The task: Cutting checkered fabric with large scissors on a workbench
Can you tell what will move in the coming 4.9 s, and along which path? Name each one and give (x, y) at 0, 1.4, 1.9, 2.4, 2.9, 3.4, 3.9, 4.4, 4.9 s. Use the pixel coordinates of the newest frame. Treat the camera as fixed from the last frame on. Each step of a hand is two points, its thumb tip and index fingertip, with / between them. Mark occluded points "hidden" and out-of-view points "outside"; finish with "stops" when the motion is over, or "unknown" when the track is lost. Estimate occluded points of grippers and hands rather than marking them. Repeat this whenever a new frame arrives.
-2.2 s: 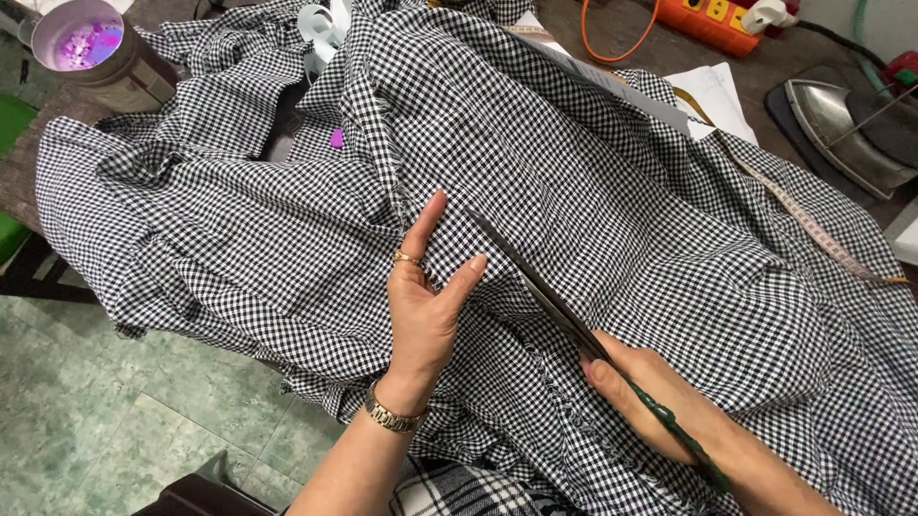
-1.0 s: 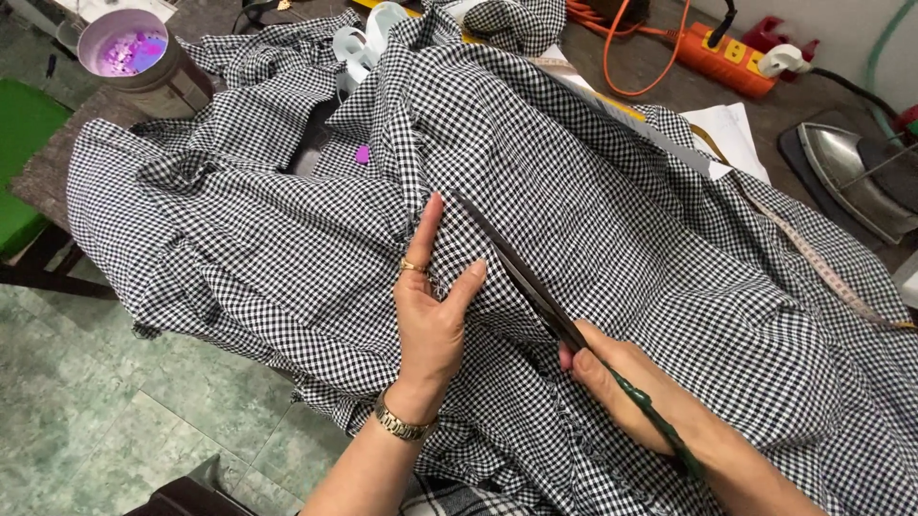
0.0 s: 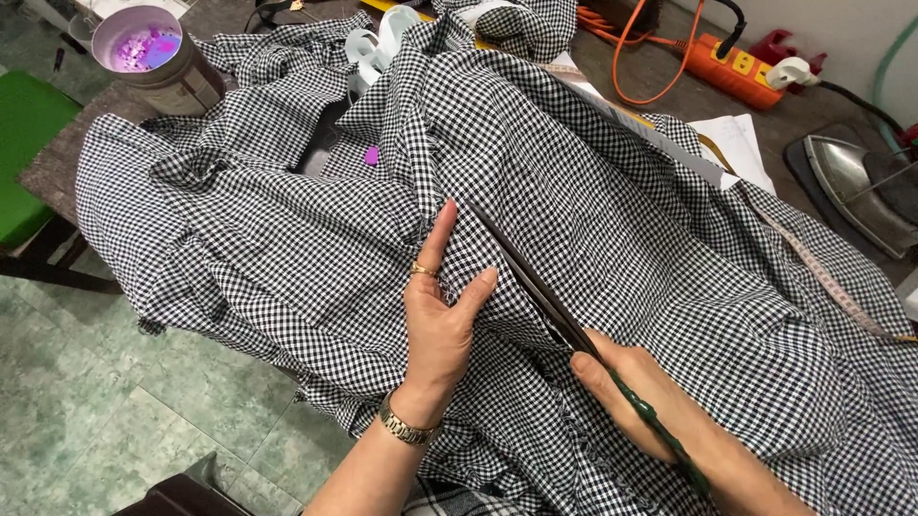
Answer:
large green-handled scissors: (582, 341) outside outside outside outside outside outside outside outside
black-and-white checkered fabric: (538, 258) (768, 439) (730, 388) (684, 359) (690, 332) (713, 316) (701, 322) (758, 357) (745, 356)
white paper pattern sheet: (663, 143) (663, 143) (663, 143) (663, 143) (695, 143) (824, 24) (873, 182) stops
left hand: (491, 269)/(448, 207) outside/(909, 413) (641, 278)/(657, 231) (558, 216)/(551, 213) (618, 173)/(673, 113) (768, 25)/(771, 16) (786, 151)/(799, 91) (722, 329)/(721, 325) (559, 147)/(545, 142)
right hand: (574, 357)/(559, 375) outside outside outside outside outside outside outside outside

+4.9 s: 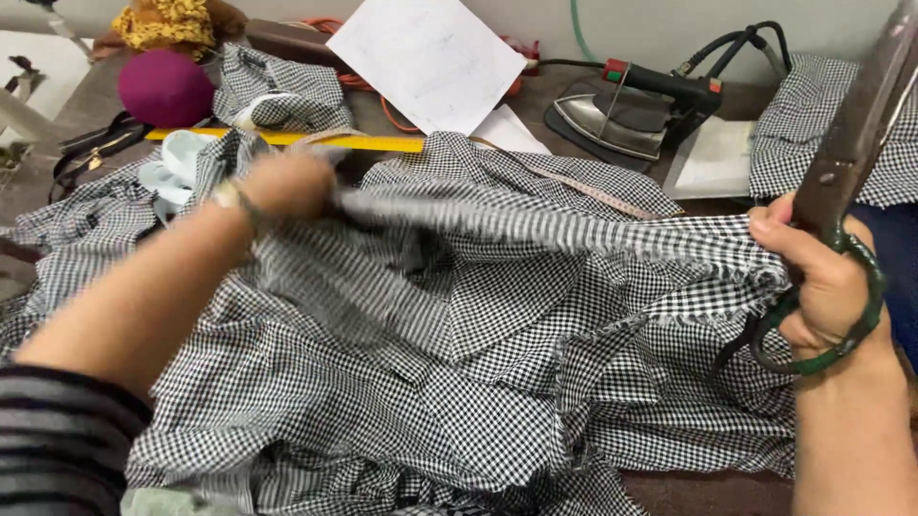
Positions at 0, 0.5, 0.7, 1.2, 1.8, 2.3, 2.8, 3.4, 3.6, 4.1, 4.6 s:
large green-handled scissors: (823, 201) (880, 201) (899, 265) (789, 235) (631, 362) (581, 399) (589, 387) (632, 389) (599, 378) (556, 366) (571, 370)
black-and-white checkered fabric: (488, 280) (479, 255) (498, 259) (487, 232) (445, 288) (426, 289) (424, 289) (404, 294) (405, 293) (403, 284) (406, 284)
left hand: (317, 187)/(309, 188) (293, 70)/(318, 24) (283, 133)/(293, 137) outside (371, 366)/(385, 387) (402, 357)/(392, 350) (453, 348)/(455, 329) (423, 345)/(407, 317) (428, 344)/(409, 310) (427, 333)/(392, 294) (439, 329)/(398, 289)
right hand: (759, 218)/(779, 220) (813, 202)/(832, 204) (853, 230)/(862, 235) (717, 280)/(732, 287) (600, 398)/(619, 404) (576, 440)/(595, 441) (589, 422)/(601, 420) (662, 419)/(633, 371) (617, 404)/(592, 358) (566, 394)/(559, 392) (580, 400)/(571, 377)

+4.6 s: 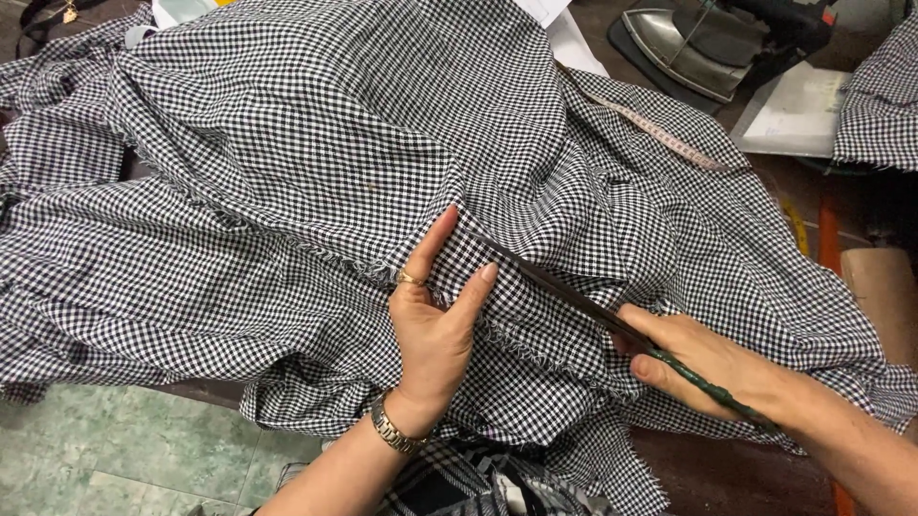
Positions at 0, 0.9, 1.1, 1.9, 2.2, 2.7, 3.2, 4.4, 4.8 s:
large green-handled scissors: (620, 330) (627, 337) (627, 338) (582, 326) (569, 323) (574, 323) (576, 326) (514, 306) (514, 302)
black-and-white checkered fabric: (459, 208) (458, 200) (458, 202) (446, 208) (432, 211) (419, 206) (416, 200) (379, 212) (376, 204)
left hand: (493, 268)/(447, 213) (495, 268)/(444, 213) (497, 270)/(446, 213) (464, 280)/(408, 221) (459, 283)/(386, 220) (457, 280)/(386, 219) (460, 282)/(389, 222) (395, 293)/(308, 220) (395, 292)/(308, 223)
right hand: (629, 364)/(614, 337) (632, 367)/(626, 373) (630, 369)/(635, 377) (596, 360)/(590, 370) (582, 354)/(584, 368) (580, 356)/(576, 366) (574, 349)/(565, 367) (524, 337)/(527, 354) (523, 332)/(530, 352)

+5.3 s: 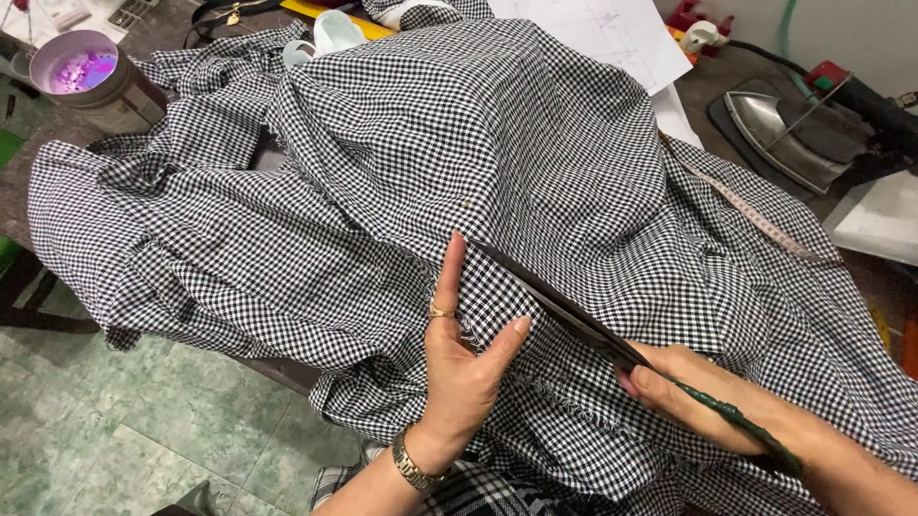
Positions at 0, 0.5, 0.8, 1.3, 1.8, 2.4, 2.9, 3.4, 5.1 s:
large green-handled scissors: (620, 353) (615, 355) (612, 354) (580, 341) (570, 336) (575, 335) (575, 335) (560, 286) hidden
black-and-white checkered fabric: (516, 236) (514, 237) (513, 236) (501, 237) (496, 239) (492, 236) (490, 237) (492, 239) (616, 285)
left hand: (523, 318)/(451, 240) (522, 319)/(452, 242) (465, 288)/(452, 240) (467, 302)/(413, 237) (477, 309)/(402, 238) (476, 309)/(401, 237) (474, 310)/(402, 237) (507, 317)/(478, 250) (537, 184)/(529, 198)
right hand: (624, 372)/(637, 406) (619, 372)/(634, 409) (624, 373)/(637, 407) (595, 357)/(595, 391) (580, 358)/(581, 382) (574, 354)/(582, 383) (571, 354)/(590, 381) (524, 330)/(539, 326) unknown

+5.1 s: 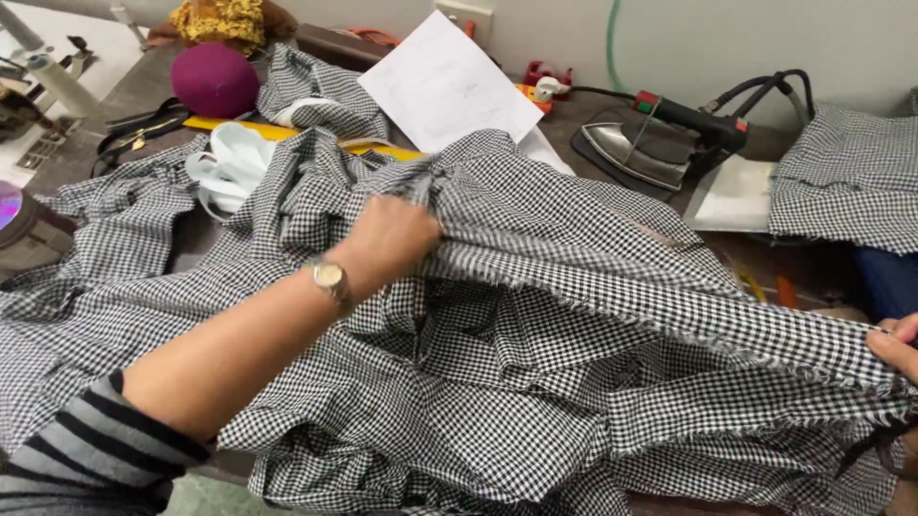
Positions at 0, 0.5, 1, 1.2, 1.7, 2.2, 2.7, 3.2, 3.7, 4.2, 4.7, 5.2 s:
large green-handled scissors: hidden (899, 461) (604, 377) (604, 378) (596, 406) (642, 409) (609, 409) (560, 382) (563, 383) (569, 391) stops
black-and-white checkered fabric: (502, 301) (533, 258) (471, 272) (467, 285) (478, 289) (459, 288) (453, 283) (450, 283) (448, 285) (441, 282) stops
left hand: (414, 231)/(411, 243) (198, 38)/(180, 40) (178, 163)/(157, 132) (354, 320)/(367, 314) (512, 348)/(504, 312) (441, 325)/(433, 301) (446, 327)/(429, 290) (449, 328)/(422, 283) (454, 327)/(423, 283) (453, 326)/(408, 279) (452, 326)/(408, 279) (440, 323)/(417, 279)

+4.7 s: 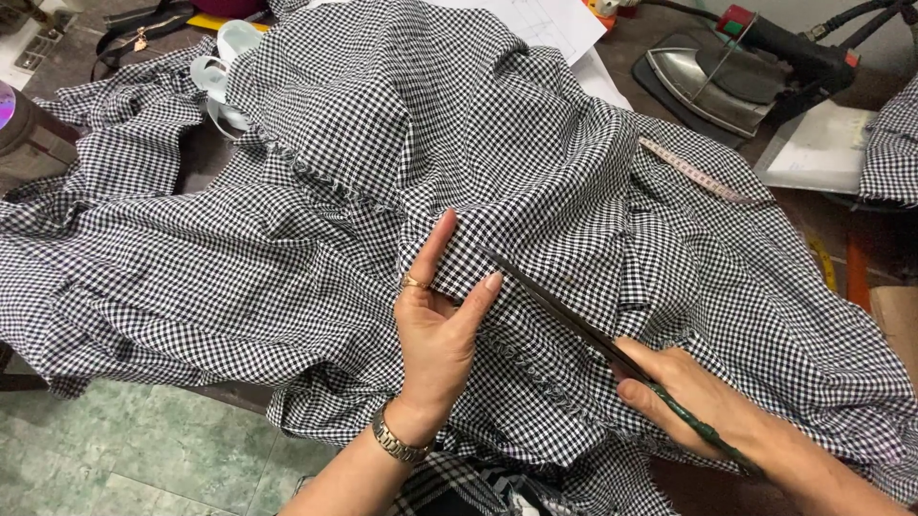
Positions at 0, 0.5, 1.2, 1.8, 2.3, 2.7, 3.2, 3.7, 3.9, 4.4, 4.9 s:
large green-handled scissors: (617, 355) (616, 359) (600, 345) (605, 349) (603, 350) (589, 335) (584, 331) (580, 330) (579, 330) (578, 333) (574, 337)
black-and-white checkered fabric: (480, 222) (482, 222) (486, 213) (485, 215) (482, 216) (489, 212) (483, 201) (477, 204) (475, 206) stops
left hand: (496, 277)/(446, 217) (483, 272)/(457, 218) (506, 279)/(449, 214) (511, 281)/(455, 217) (484, 265)/(442, 202) (494, 277)/(434, 207) (496, 275)/(437, 211) (487, 275)/(432, 213) (430, 234)/(409, 190) (435, 226)/(418, 191) (447, 230)/(413, 188)
right hand: (619, 387)/(624, 396) (626, 396)/(610, 400) (606, 378)/(597, 387) (601, 371)/(602, 395) (608, 376)/(581, 377) (594, 355)/(585, 375) (579, 349)/(572, 375) (574, 348)/(560, 372) (574, 351)/(567, 376) (572, 351)/(561, 373) (568, 355)/(575, 382)

